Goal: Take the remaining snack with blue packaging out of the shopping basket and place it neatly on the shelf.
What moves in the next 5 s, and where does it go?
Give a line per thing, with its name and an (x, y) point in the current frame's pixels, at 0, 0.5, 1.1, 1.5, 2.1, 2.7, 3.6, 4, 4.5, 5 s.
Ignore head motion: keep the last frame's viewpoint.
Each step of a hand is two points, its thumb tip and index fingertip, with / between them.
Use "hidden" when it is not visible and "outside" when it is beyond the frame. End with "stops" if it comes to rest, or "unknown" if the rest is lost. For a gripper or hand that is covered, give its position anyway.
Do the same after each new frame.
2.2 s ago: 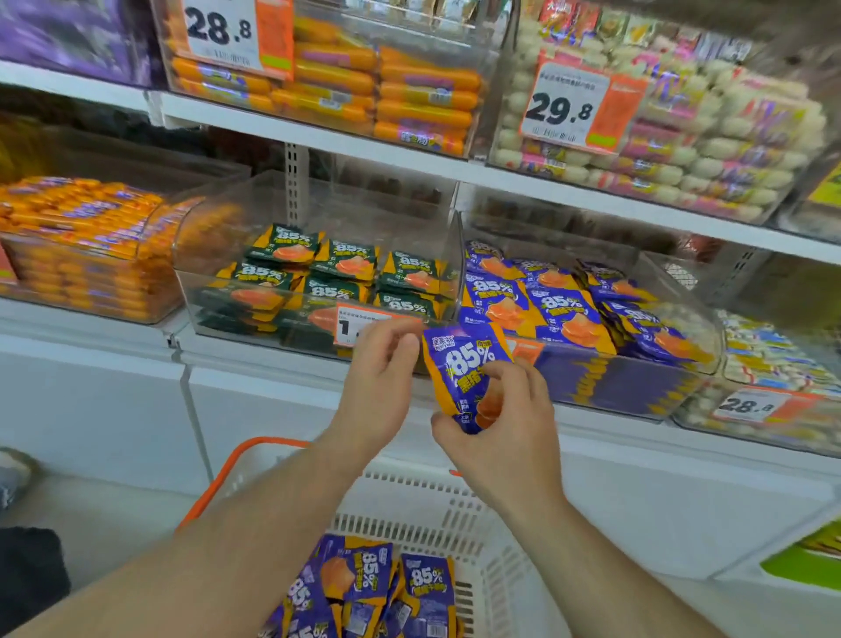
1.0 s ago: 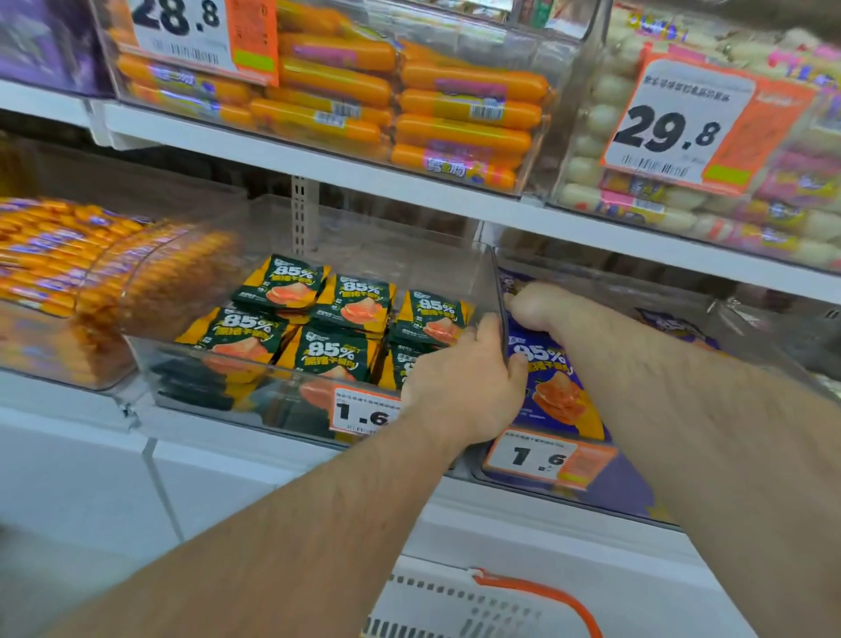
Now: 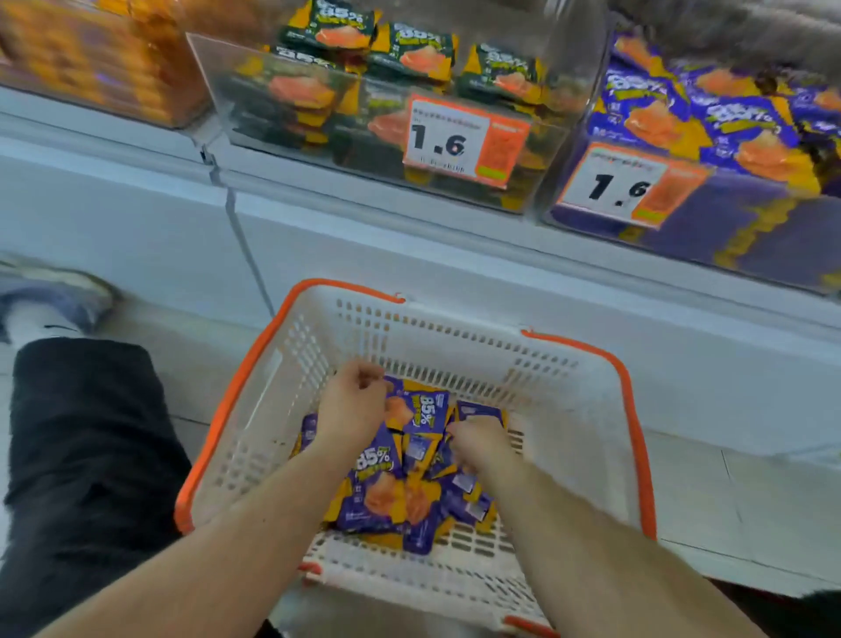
blue and yellow 85% snack packet: hidden (417, 508) (454, 403) (451, 322) (759, 67) (694, 54) (722, 67) stops
blue and yellow 85% snack packet: hidden hidden (425, 519) (425, 519) (425, 519) (425, 519) (425, 519) (425, 519) (421, 510) (464, 441)
left hand: (373, 383)/(383, 374) (364, 400)/(374, 392) (408, 388)/(400, 408) (433, 311)/(429, 305) outside (635, 47)/outside (621, 79)/(645, 11) (423, 341)/(412, 368) (373, 415)/(400, 399) (404, 411)/(391, 430)
right hand: (453, 429)/(457, 437) (432, 496)/(431, 480) (483, 394)/(473, 396) (461, 355)/(489, 287) (706, 127)/(774, 58) (671, 27)/(696, 68) (696, 50)/(666, 98) (480, 346)/(477, 373) (416, 520)/(419, 513) (490, 426)/(488, 435)

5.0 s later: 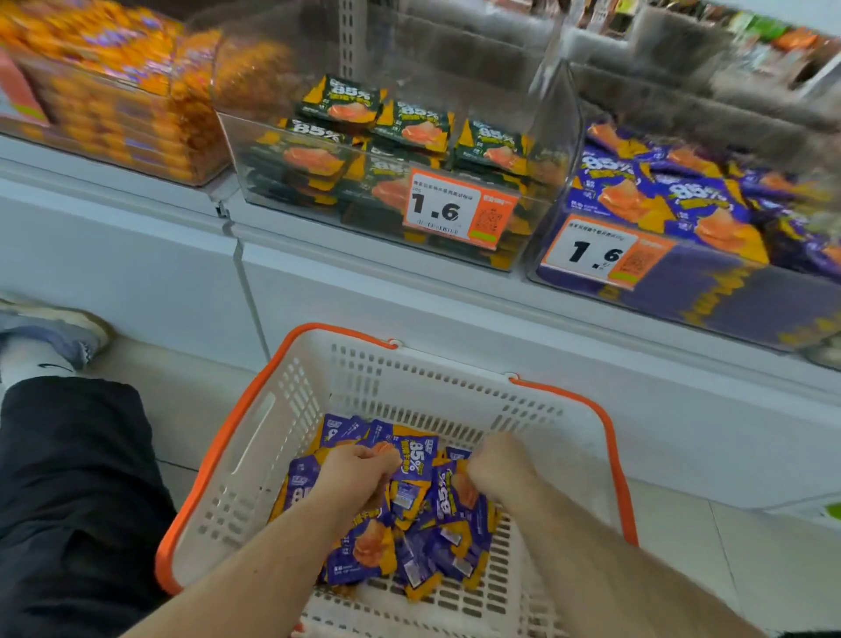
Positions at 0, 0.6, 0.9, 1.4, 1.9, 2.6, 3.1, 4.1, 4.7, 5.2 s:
blue and yellow 85% snack packet: (455, 489) (498, 342) (636, 238) (782, 123) (741, 147) (777, 160) stops
blue and yellow 85% snack packet: (470, 476) (470, 476) (470, 476) (470, 476) (470, 476) (470, 476) (470, 476) (474, 479) (434, 481) (466, 364)
left hand: (395, 458)/(382, 477) (479, 366)/(481, 337) (588, 265)/(602, 239) (648, 155)/(617, 113) (646, 147)/(614, 102) (641, 156)/(644, 109) (467, 365)/(492, 338) (411, 462)/(418, 455) (441, 448)/(450, 467) (452, 368)/(465, 350)
right hand: (480, 475)/(478, 483) (484, 395)/(511, 364) (561, 304)/(614, 268) (729, 149)/(772, 142) (721, 155)/(734, 177) (764, 123)/(753, 142) (509, 338)/(506, 359) (492, 501)/(493, 501) (446, 479)/(440, 474) (488, 356)/(503, 333)

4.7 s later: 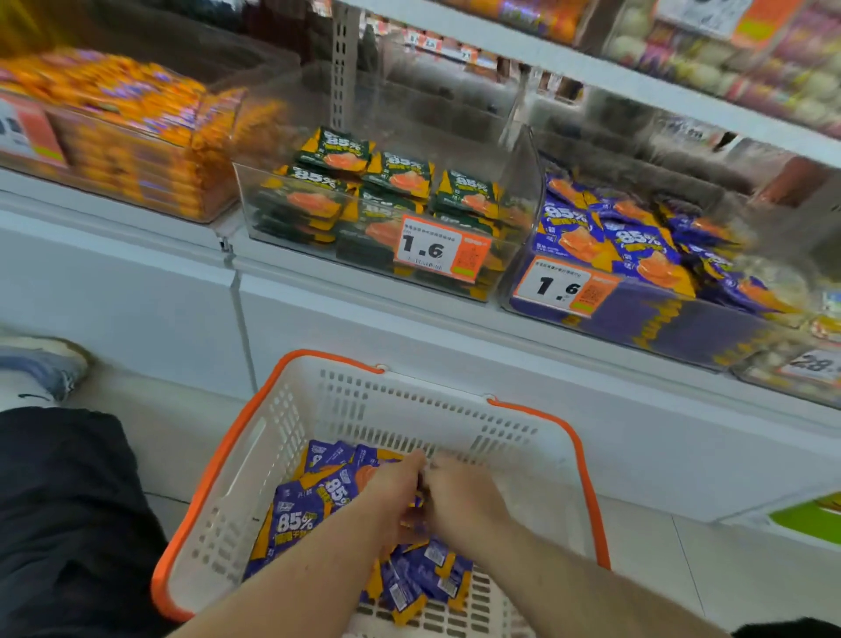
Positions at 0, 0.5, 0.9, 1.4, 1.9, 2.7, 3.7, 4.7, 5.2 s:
blue and yellow 85% snack packet: (420, 497) (454, 383) (599, 272) (574, 217) (566, 226) (576, 230) stops
blue and yellow 85% snack packet: (356, 553) (356, 553) (356, 553) (356, 553) (356, 553) (356, 553) (407, 482) (685, 229) (645, 239)
left hand: (427, 464)/(435, 483) (440, 386)/(450, 371) (530, 231)/(520, 225) (557, 253)/(528, 227) (552, 249)/(529, 226) (375, 469)/(379, 461) (372, 454)/(339, 450) (569, 260)/(543, 188) (554, 272)/(528, 187)
right hand: (433, 493)/(426, 489) (471, 375)/(484, 355) (624, 276)/(639, 247) (571, 209)/(599, 195) (561, 225)/(582, 209) (422, 517)/(424, 522) (424, 496)/(415, 484) (641, 261)/(685, 230) (626, 243)/(633, 228)

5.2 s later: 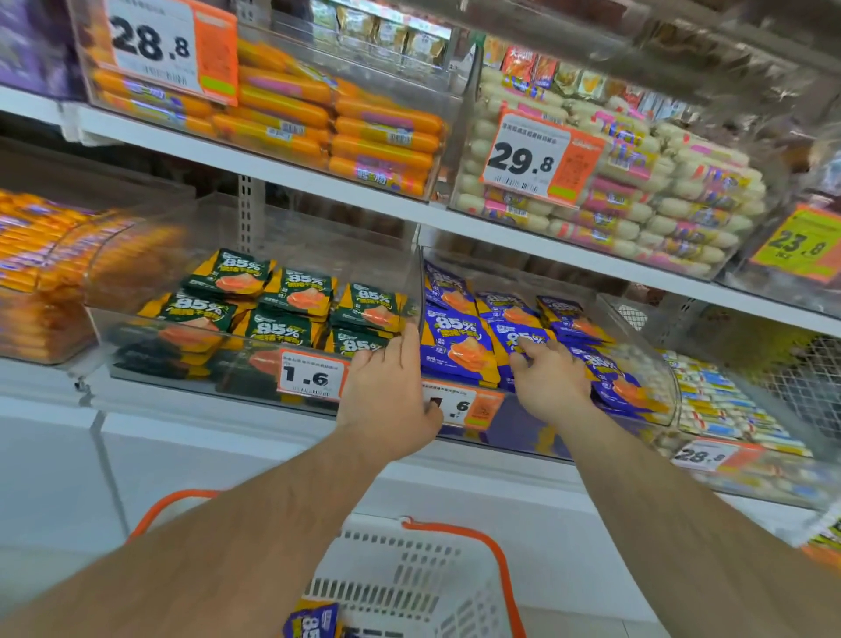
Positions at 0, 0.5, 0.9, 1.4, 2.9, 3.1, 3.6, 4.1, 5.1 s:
blue and yellow 85% snack packet: hidden hidden hidden hidden (348, 559) (382, 477) (562, 346) (591, 357) (616, 376)
left hand: (442, 390)/(408, 311) (442, 395)/(410, 312) (334, 534)/(322, 458) (253, 622)/(251, 589) (314, 532)/(326, 524) (354, 466)/(356, 456) (467, 340)/(449, 304) (471, 354)/(441, 303) (325, 547)/(334, 496)
right hand: (511, 353)/(518, 335) (532, 367)/(529, 343) (393, 490)/(386, 492) outside (369, 513)/(370, 485) (350, 538)/(382, 465) (534, 372)/(567, 336) (581, 363)/(586, 374) (360, 493)/(359, 506)

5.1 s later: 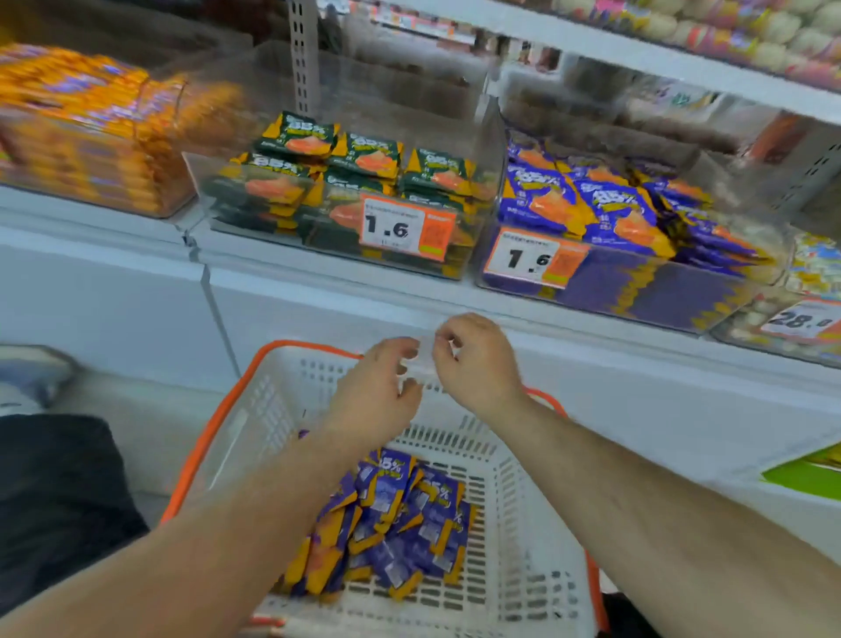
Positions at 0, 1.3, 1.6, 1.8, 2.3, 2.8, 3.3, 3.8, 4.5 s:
blue and yellow 85% snack packet: hidden (382, 458) (381, 455) (410, 425) (403, 481) (396, 462) (398, 370) (506, 251) (530, 134)
left hand: (412, 377)/(416, 339) (330, 442)/(337, 430) (327, 449)/(334, 439) (345, 446)/(350, 440) (345, 463)/(351, 457) (359, 463)/(348, 463) (382, 375)/(394, 365) (485, 236)/(501, 232) (519, 178)/(510, 122)

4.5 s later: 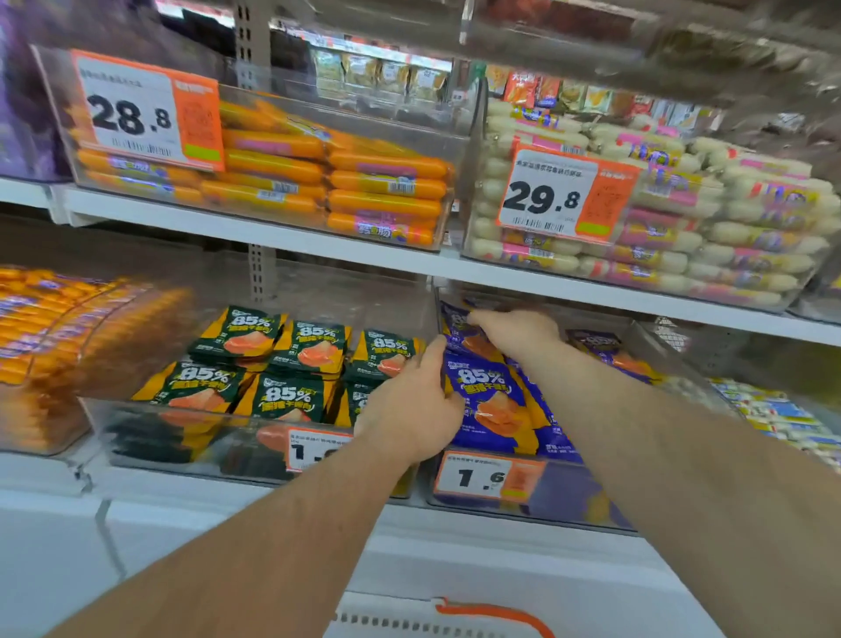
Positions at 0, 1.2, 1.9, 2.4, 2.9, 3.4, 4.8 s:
blue and yellow 85% snack packet: outside outside outside outside outside (511, 496) (518, 341)
left hand: (459, 386)/(444, 328) (433, 404)/(429, 353) outside outside outside (463, 427)/(477, 427) (486, 375)/(445, 334)
right hand: (464, 311)/(490, 330) (474, 396)/(461, 409) outside outside outside (479, 537)/(514, 448) (520, 323)/(539, 338)

